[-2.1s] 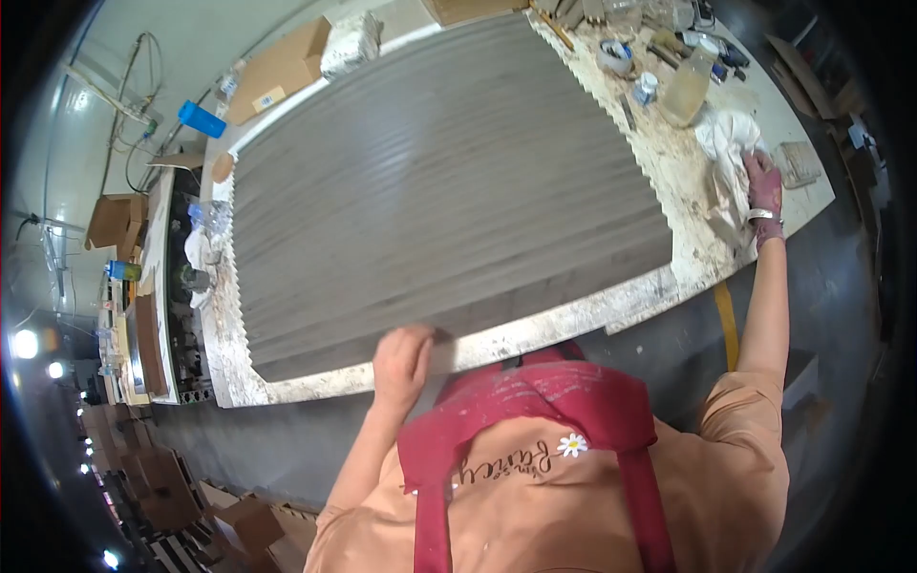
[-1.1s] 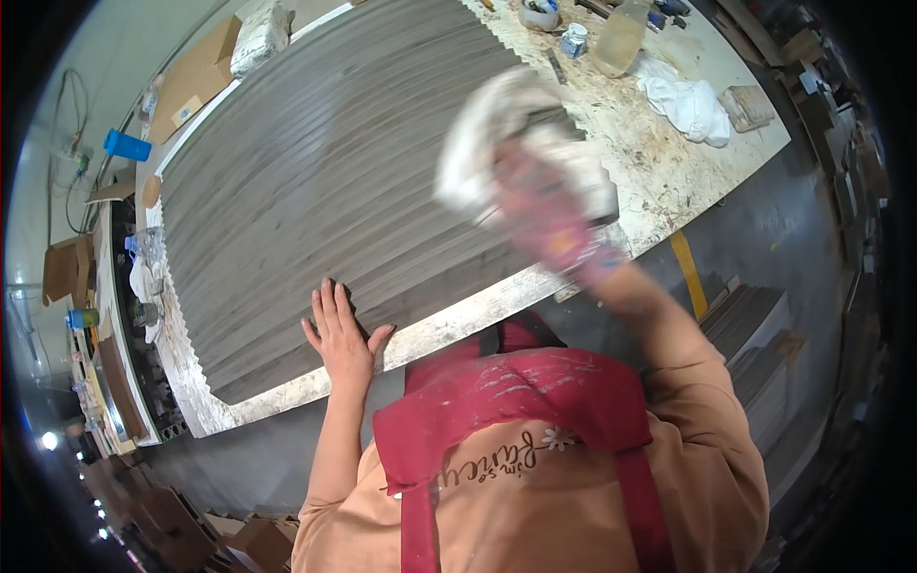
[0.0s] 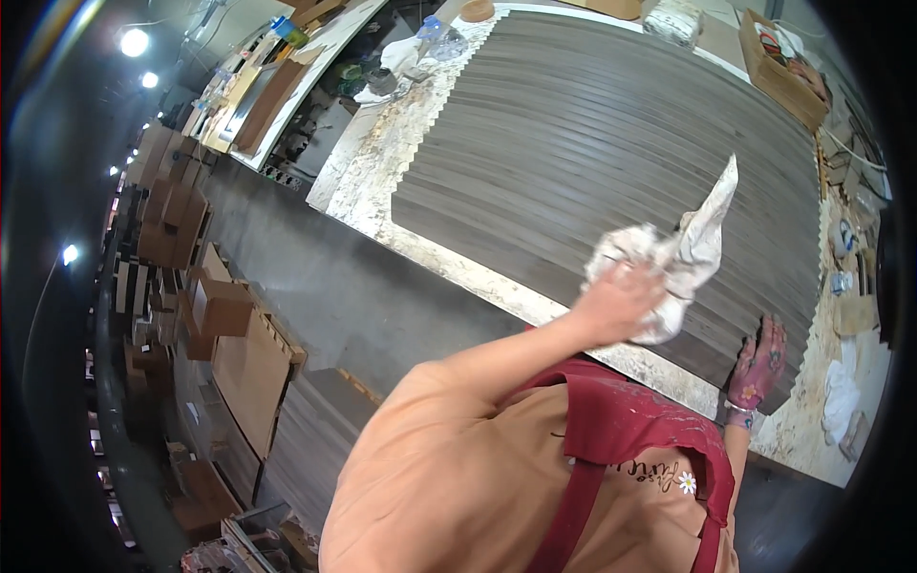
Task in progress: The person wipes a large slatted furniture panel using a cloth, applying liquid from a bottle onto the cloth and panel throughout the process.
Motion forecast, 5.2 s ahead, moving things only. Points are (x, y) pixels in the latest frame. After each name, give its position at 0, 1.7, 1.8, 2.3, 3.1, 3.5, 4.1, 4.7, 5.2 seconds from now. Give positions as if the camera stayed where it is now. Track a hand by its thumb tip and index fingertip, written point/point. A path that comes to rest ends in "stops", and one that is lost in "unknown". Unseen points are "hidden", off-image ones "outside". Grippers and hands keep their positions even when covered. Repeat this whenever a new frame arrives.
stained white wiping cloth: (665, 268) (475, 138) (563, 155) (449, 118) (408, 126) (417, 127) (461, 110) (518, 125) (422, 116)
left hand: (648, 318)/(660, 282) (489, 137)/(481, 123) (587, 187)/(584, 160) (464, 111)/(454, 101) (412, 105)/(403, 104) (424, 104)/(417, 100) (467, 98)/(459, 89) (548, 144)/(546, 129) (428, 116)/(423, 107)
right hand: (755, 342)/(769, 318) (760, 349)/(772, 328) (762, 351)/(773, 330) (762, 344)/(775, 323) (766, 297)/(781, 276) (766, 296)/(781, 275) unknown

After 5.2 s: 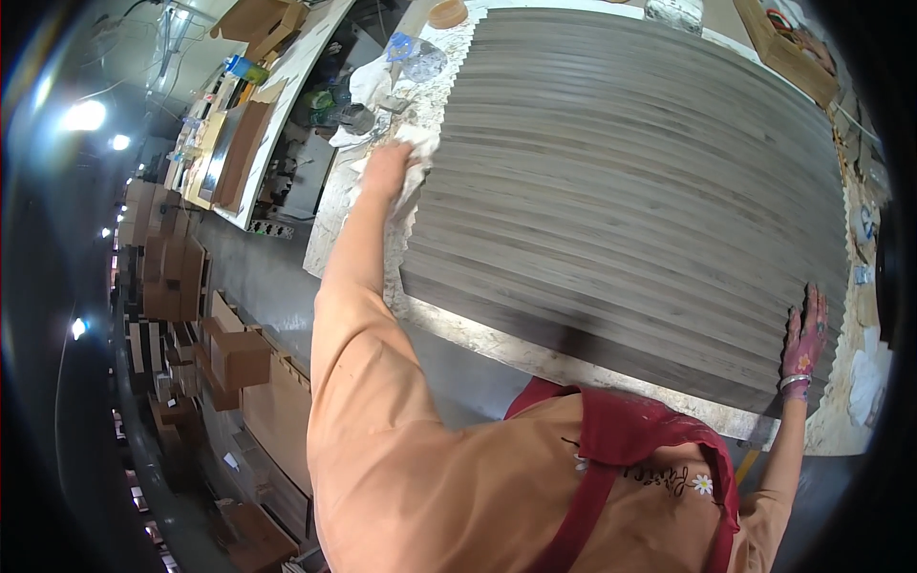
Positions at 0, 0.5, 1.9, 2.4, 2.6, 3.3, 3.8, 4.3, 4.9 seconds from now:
stained white wiping cloth: (410, 162) (406, 186) (436, 142) (416, 166) (418, 170) (549, 125) (468, 108) (426, 100) (574, 97)
left hand: (416, 161)/(408, 151) (413, 175)/(394, 162) (424, 137)/(420, 122) (418, 186)/(419, 168) (412, 190)/(413, 172) (563, 155)/(578, 140) (499, 109)/(497, 95) (398, 65)/(405, 60) (472, 128)/(471, 102)
right hand: (799, 309)/(812, 284) (801, 312)/(814, 287) (780, 265)/(793, 236) (781, 265)/(794, 235) (780, 266)/(791, 236) (776, 267)/(789, 237) (776, 267)/(791, 239) (776, 269)/(792, 240) (525, 129)/(533, 102)

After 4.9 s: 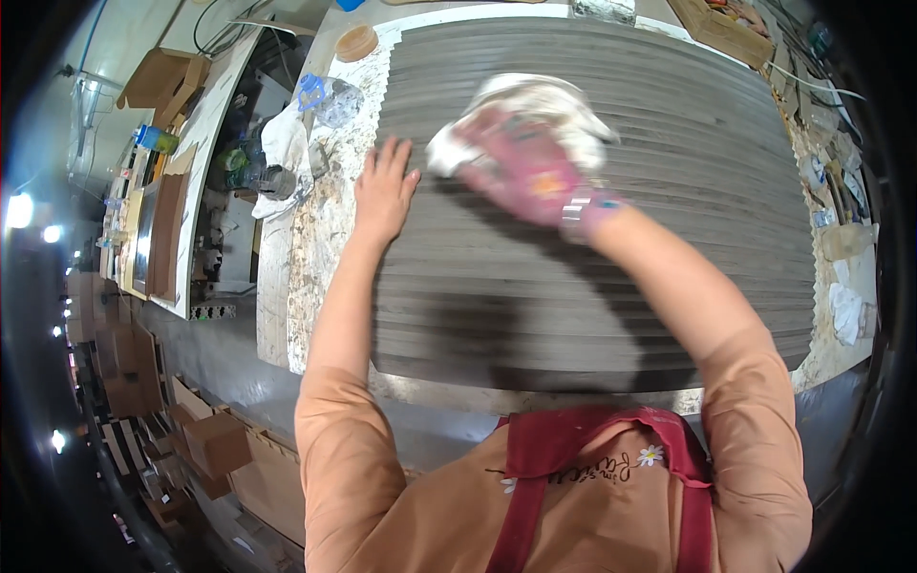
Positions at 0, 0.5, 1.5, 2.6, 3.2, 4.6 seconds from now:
stained white wiping cloth: (530, 125) (693, 157) (694, 170) (672, 164) (763, 213) (803, 241)
left hand: (411, 172)/(405, 143) (415, 171)/(402, 142) (407, 203)/(374, 165) (460, 202)/(452, 137) (479, 200)/(466, 145) unknown
right hand: (481, 171)/(482, 136) (667, 201)/(661, 193) (668, 200)/(666, 185) (636, 181)/(635, 163) (739, 223)/(737, 207) (793, 260)/(794, 243)

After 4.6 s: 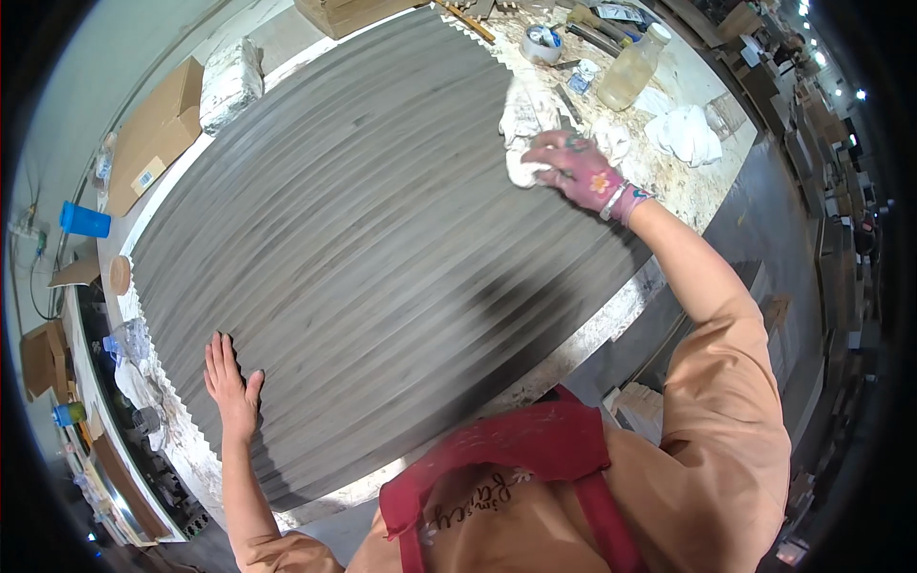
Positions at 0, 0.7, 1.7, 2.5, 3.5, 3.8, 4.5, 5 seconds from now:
stained white wiping cloth: (552, 133) (512, 89) (321, 155) (418, 88) (541, 71) (370, 100) (412, 77) (349, 121)
right hand: (551, 165)/(542, 145) (514, 126)/(502, 111) (312, 147)/(300, 125) (389, 109)/(373, 93) (523, 40)/(523, 33) (329, 137)/(318, 122) (393, 134)/(373, 112) (373, 34)/(326, 60)

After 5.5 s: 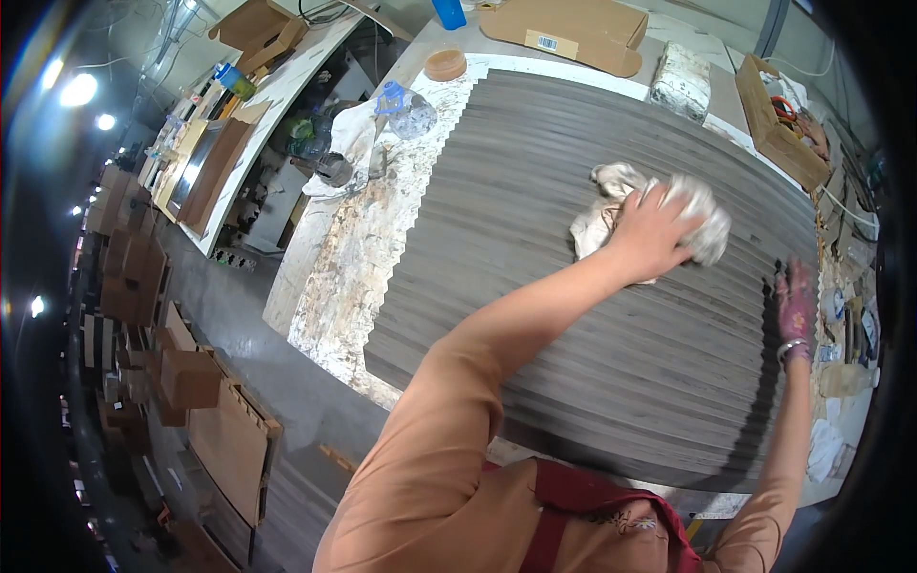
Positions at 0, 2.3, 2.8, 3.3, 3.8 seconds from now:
stained white wiping cloth: (648, 218) (602, 144) (556, 141) (622, 124) (609, 85)
left hand: (682, 253)/(699, 216) (626, 164)/(629, 139) (560, 144)/(555, 128) (627, 121)/(622, 105) (597, 60)/(613, 67)

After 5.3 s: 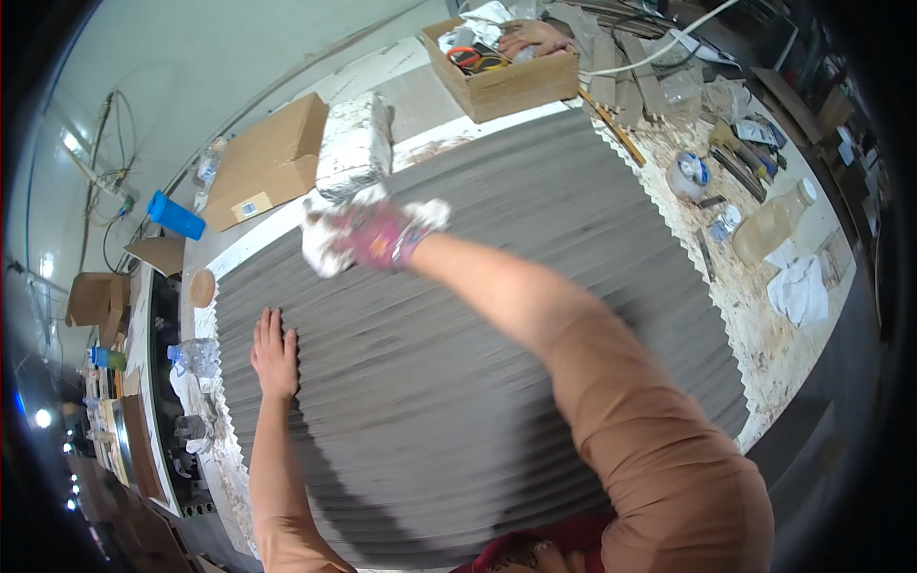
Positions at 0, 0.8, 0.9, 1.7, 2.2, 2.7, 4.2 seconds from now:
stained white wiping cloth: (358, 229) (496, 115) (618, 118) (619, 150) (761, 367) (748, 420) (648, 308)
left hand: (291, 335)/(275, 314) (288, 340)/(273, 319) (292, 331)/(277, 309) (297, 329)/(280, 309) (294, 325)/(279, 304) (493, 528)/(482, 484) (397, 412)/(370, 382)
right hand: (354, 255)/(339, 245) (527, 139)/(513, 133) (602, 100)/(601, 93) (624, 154)/(617, 137) (781, 360)/(782, 333) (760, 408)/(768, 378) (669, 323)/(666, 309)

